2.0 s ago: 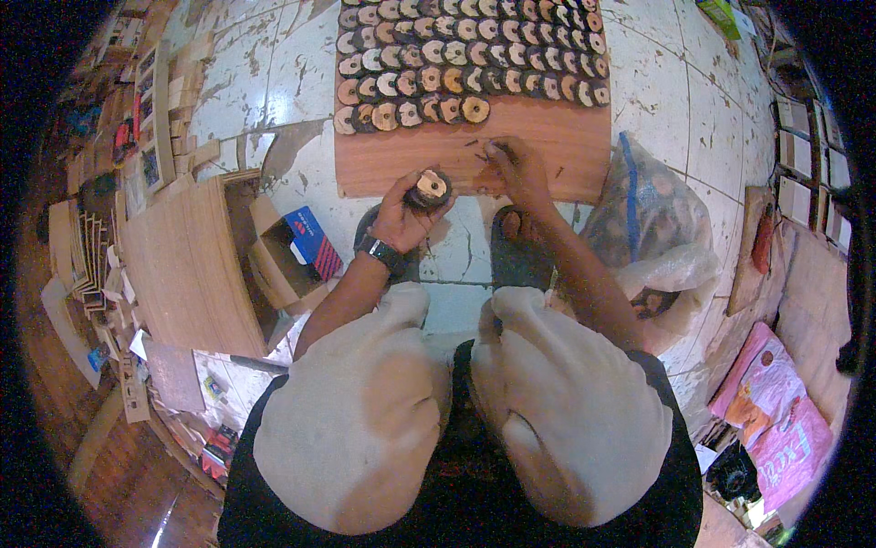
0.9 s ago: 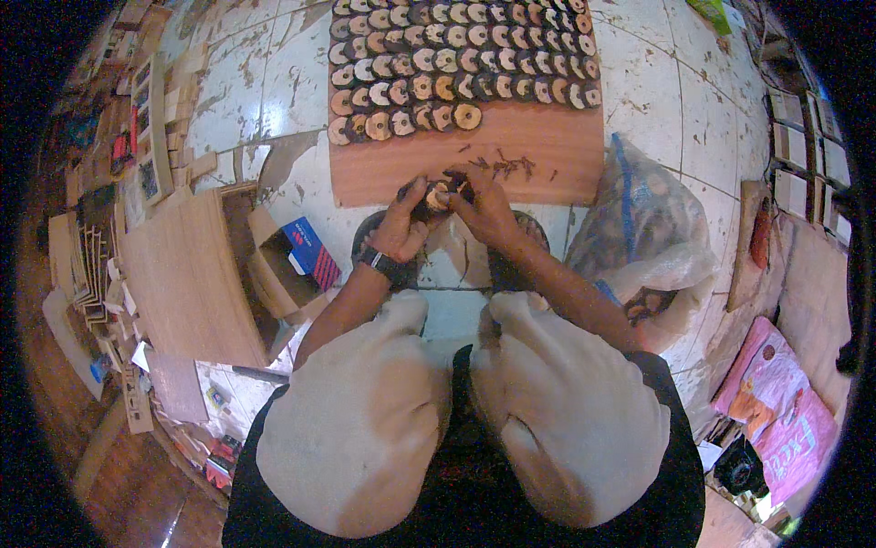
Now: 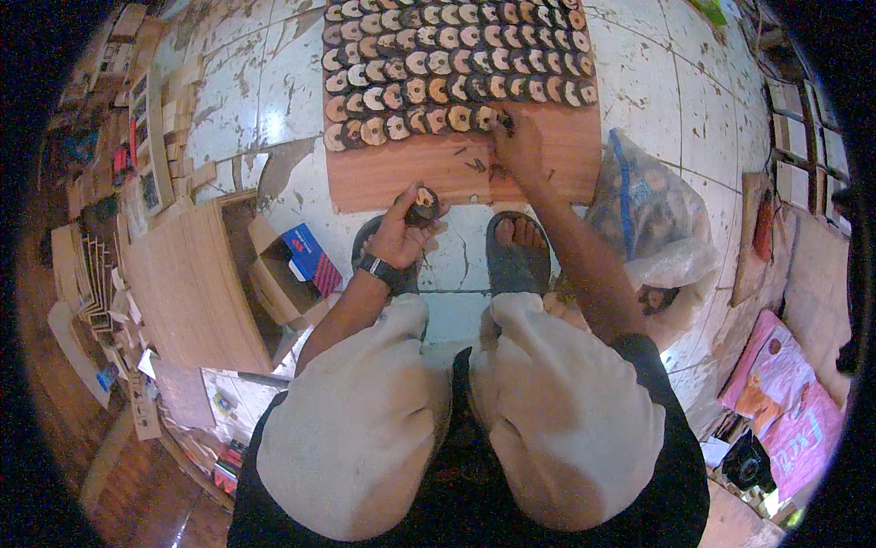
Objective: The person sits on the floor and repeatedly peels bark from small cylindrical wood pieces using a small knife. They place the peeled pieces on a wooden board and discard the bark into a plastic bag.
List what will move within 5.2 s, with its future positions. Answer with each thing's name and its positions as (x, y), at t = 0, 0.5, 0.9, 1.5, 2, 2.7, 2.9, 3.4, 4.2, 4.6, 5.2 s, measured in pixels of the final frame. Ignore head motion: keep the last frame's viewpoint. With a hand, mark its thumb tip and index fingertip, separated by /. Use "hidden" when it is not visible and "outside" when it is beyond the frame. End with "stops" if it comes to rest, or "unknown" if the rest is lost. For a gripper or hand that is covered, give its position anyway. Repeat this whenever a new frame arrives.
round wood slice with dark bark: (424, 200) (417, 195) (423, 193) (509, 123) (501, 115) stops
round wood slice with dark bark: hidden hidden hidden (424, 206) (420, 205) (421, 197) (425, 197) (435, 204) (523, 116) stops
round wood slice with dark bark: hidden hidden hidden hidden hidden hidden hidden hidden (419, 210) (416, 203) (434, 200)
small dark-handled knife: (505, 121) (512, 122) (517, 122) (526, 124) (521, 137) (486, 170) (451, 192) (456, 185) (528, 136) (503, 152) (453, 184)
right hand: (494, 120)/(501, 107) (465, 157)/(466, 146) (438, 204)/(435, 195) (506, 121)/(507, 119) (507, 138)/(510, 134) (476, 177)/(476, 170) (446, 200)/(442, 188) (439, 203)/(446, 180) (513, 139)/(521, 137) (466, 182)/(468, 170) (437, 194)/(443, 182)

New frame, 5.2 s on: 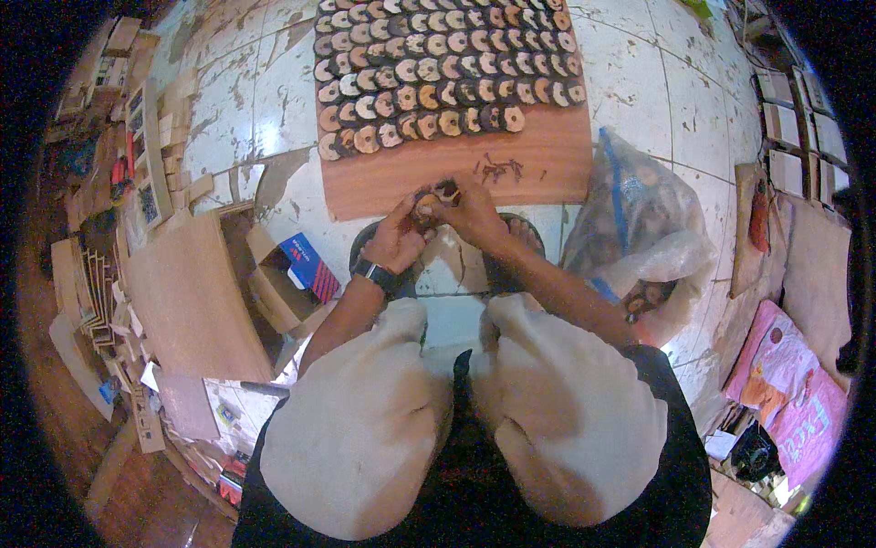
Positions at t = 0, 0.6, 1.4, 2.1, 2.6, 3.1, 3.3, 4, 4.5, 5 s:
round wood slice with dark bark: (428, 205) (533, 120) stops
stack of dark-barked wood slices: hidden hidden hidden hidden (614, 270) (587, 257) (580, 251) (557, 274) (566, 284) (501, 202)
small dark-handled knife: (446, 189) (554, 125) hidden hidden hidden hidden hidden hidden hidden hidden
left hand: (406, 195)/(426, 191) (413, 199)/(442, 205) (407, 198)/(427, 200) (401, 206)/(416, 204) (401, 207)/(415, 206) (398, 213)/(411, 211) (397, 214)/(410, 212) (400, 215)/(411, 213) (414, 214)/(425, 206) (452, 178)/(487, 183)
right hand: (431, 199)/(436, 187) (537, 120)/(540, 121) (649, 292)/(659, 287) (623, 277)/(635, 269) (614, 269)/(611, 263) (579, 252)/(580, 256) (575, 243)/(576, 243) (551, 279)/(561, 270) (564, 281)/(573, 265) (490, 240)/(515, 167)

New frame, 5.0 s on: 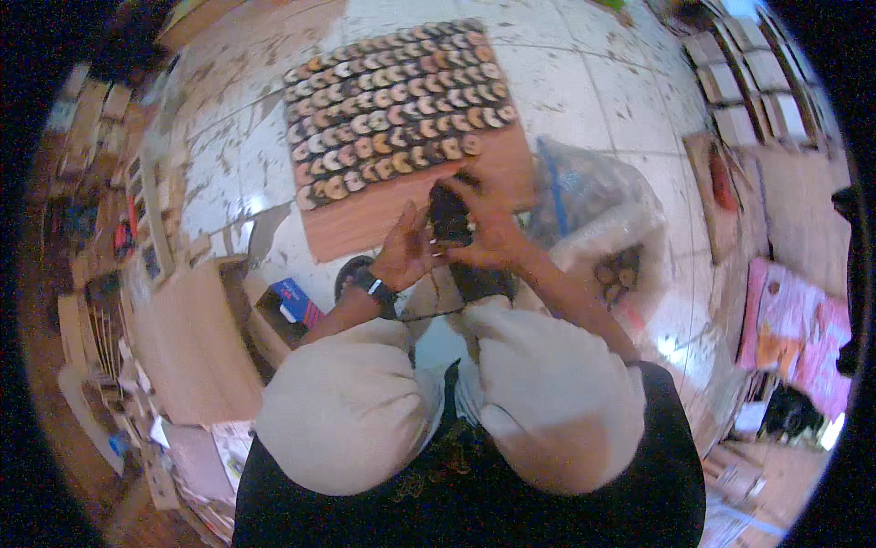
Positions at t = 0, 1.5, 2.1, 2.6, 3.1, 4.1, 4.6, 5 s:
stack of dark-barked wood slices: (449, 215) (396, 247) (390, 251) (407, 257) (417, 265) (414, 272) (404, 268) (398, 266)
round wood slice with dark bark: hidden hidden hidden (400, 214) (411, 220) (493, 139) (481, 138) (481, 138)
small dark-handled knife: hidden hidden hidden (438, 213) (442, 209) (493, 178) (512, 168) (484, 191)
left hand: (407, 205)/(439, 205) (379, 222)/(399, 230) (385, 227)/(396, 213) (403, 229)/(411, 214) (412, 232)/(433, 243) (404, 237)/(433, 256) (392, 238)/(420, 243) (386, 236)/(412, 222)
right hand: (448, 251)/(455, 182) (492, 193)/(503, 183) (502, 195)/(506, 189) (432, 212)/(430, 204) (432, 213)/(432, 203) (503, 144)/(502, 143) (496, 168)/(499, 165) (474, 192)/(481, 191)

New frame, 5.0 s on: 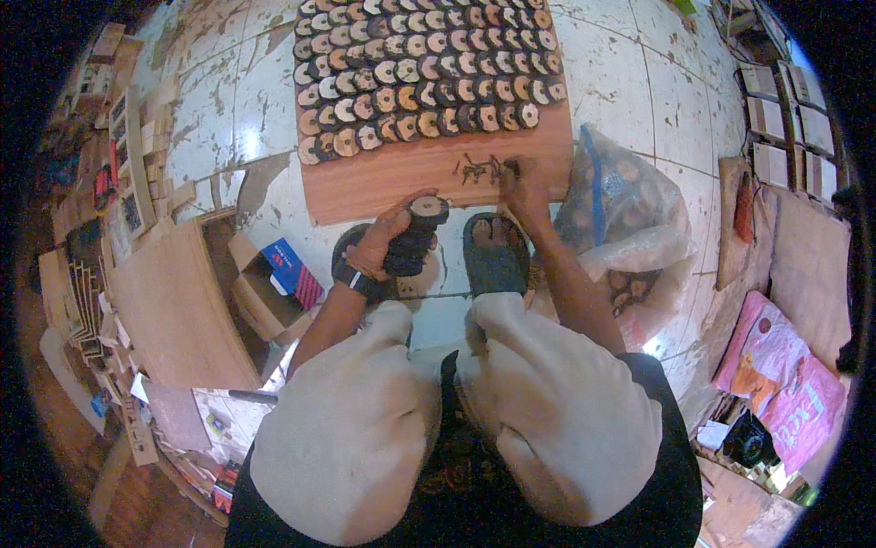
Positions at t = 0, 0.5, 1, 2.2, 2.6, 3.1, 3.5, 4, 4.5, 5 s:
stack of dark-barked wood slices: (411, 247) (413, 246) (420, 229) (412, 235) (412, 231) (411, 233) (420, 237) (424, 245) (417, 251) (409, 242)
round wood slice with dark bark: (427, 207) (441, 211) (448, 221) (541, 117) stops
round wood slice with dark bark: hidden hidden hidden (424, 207) (423, 204) (433, 207) (425, 196) (442, 205) (558, 115) (559, 117)
small dark-handled knife: (512, 167) (501, 187) (473, 204) (513, 172) (507, 179) (475, 197) (454, 200) (455, 198) hidden hidden
left hand: (404, 213)/(432, 196) (434, 230)/(438, 196) (443, 244)/(443, 199) (397, 202)/(430, 212) (401, 200)/(434, 211) (436, 223)/(428, 183) (403, 191)/(437, 209) (418, 203)/(446, 227) (416, 207)/(450, 231) (402, 205)/(433, 212)
right hand: (501, 168)/(508, 166) (491, 193)/(488, 188) (459, 220)/(456, 208) (505, 171)/(514, 160) (491, 182)/(492, 179) (461, 201)/(461, 204) (447, 210)/(451, 199) (442, 207)/(445, 188) (560, 113)/(562, 120) (532, 150)/(534, 146)

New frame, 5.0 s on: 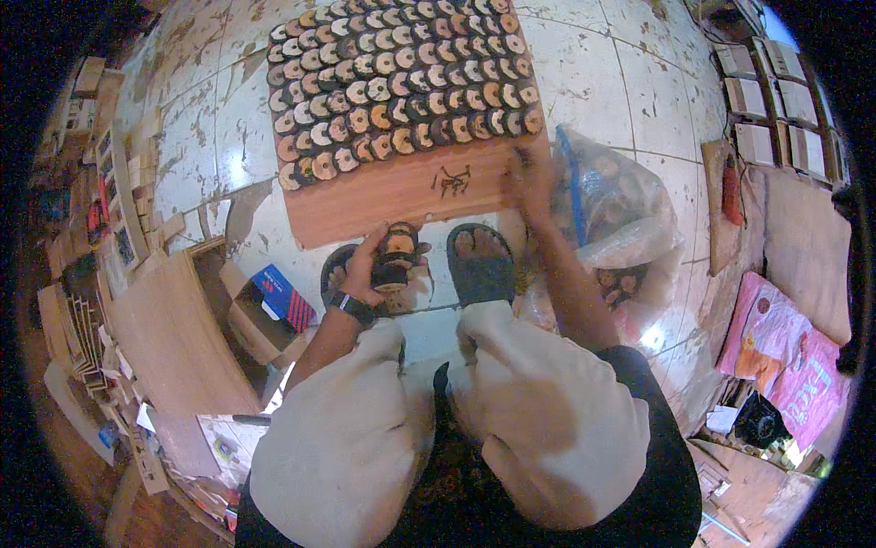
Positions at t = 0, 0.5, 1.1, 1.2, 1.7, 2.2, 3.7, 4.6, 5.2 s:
stack of dark-barked wood slices: (394, 259) (392, 260) (395, 250) (395, 251) (401, 260) (397, 260) (323, 239) (372, 259) (379, 244)
round wood slice with dark bark: hidden (395, 237) (406, 233) (405, 232) (400, 223) (397, 221) (299, 202) (290, 210) (290, 210)
small dark-handled knife: hidden hidden (435, 206) (434, 213) (436, 213) (427, 225) hidden (416, 199) (412, 202)
left hand: (384, 223)/(415, 227) (375, 219)/(409, 223) (420, 253)/(408, 211) (420, 254)/(406, 208) (386, 214)/(416, 227) (388, 220)/(413, 234) (313, 220)/(311, 217) (355, 220)/(389, 215) (399, 250)/(390, 217)
right hand: (509, 156)/(511, 152) (480, 172)/(483, 164) (422, 215)/(419, 205) (422, 222)/(418, 211) (425, 215)/(424, 203) (418, 227)/(412, 215) (455, 169)/(464, 163) (411, 205)/(407, 191) (399, 214)/(398, 202)

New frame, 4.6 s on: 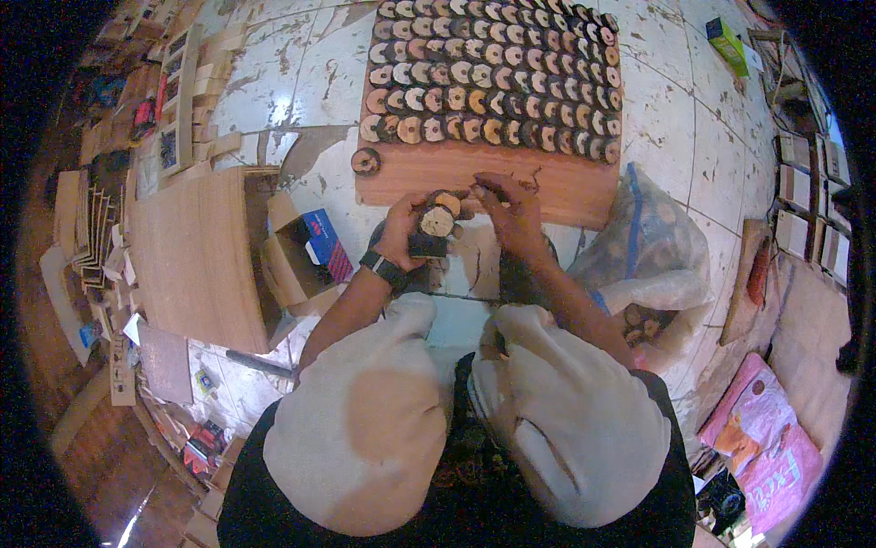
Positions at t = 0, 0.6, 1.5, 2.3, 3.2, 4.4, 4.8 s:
stack of dark-barked wood slices: (431, 233) (443, 220) (438, 226) (358, 203) (363, 204) (450, 213) (453, 218)
round wood slice with dark bark: (437, 222) (451, 215) (448, 220) (398, 165) (389, 158) stops
small dark-handled knife: (490, 189) (486, 190) (467, 202) (424, 158) (420, 167) (501, 205) (480, 213)
left hand: (426, 190)/(459, 195) (461, 231)/(460, 198) (466, 243)/(445, 180) (375, 170)/(353, 161) (368, 167)/(350, 162) (466, 232)/(450, 191) (470, 235)/(456, 197)
right hand: (484, 192)/(484, 179) (471, 198)/(472, 186) (458, 225)/(455, 209) (408, 165)/(410, 158) (413, 175)/(413, 164) (490, 211)/(486, 205) (466, 221)/(472, 220)

